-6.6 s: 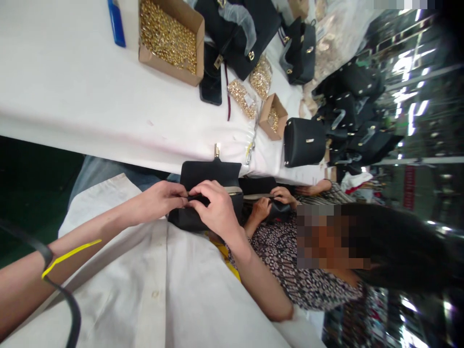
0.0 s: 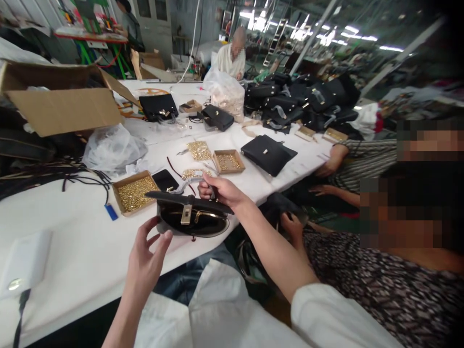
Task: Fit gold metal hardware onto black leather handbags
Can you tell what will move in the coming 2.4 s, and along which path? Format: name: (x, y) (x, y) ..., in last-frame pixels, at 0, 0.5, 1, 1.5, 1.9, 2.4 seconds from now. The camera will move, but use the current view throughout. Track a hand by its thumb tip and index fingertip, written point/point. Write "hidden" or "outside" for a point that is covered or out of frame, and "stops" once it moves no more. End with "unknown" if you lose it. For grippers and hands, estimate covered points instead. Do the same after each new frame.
black leather handbag with gold clasp and zipper: (192, 213) (194, 201) (194, 203) (201, 200) (199, 202) (196, 212)
left hand: (168, 231)/(159, 218) (164, 218)/(160, 215) (165, 219)/(161, 216) (165, 217)/(163, 208) (167, 216)/(166, 206) (167, 214)/(165, 203)
right hand: (201, 174)/(208, 187) (233, 156)/(236, 159) (172, 220)/(176, 219) (181, 209)/(180, 211) (179, 208)/(177, 210) (169, 208)/(172, 209)

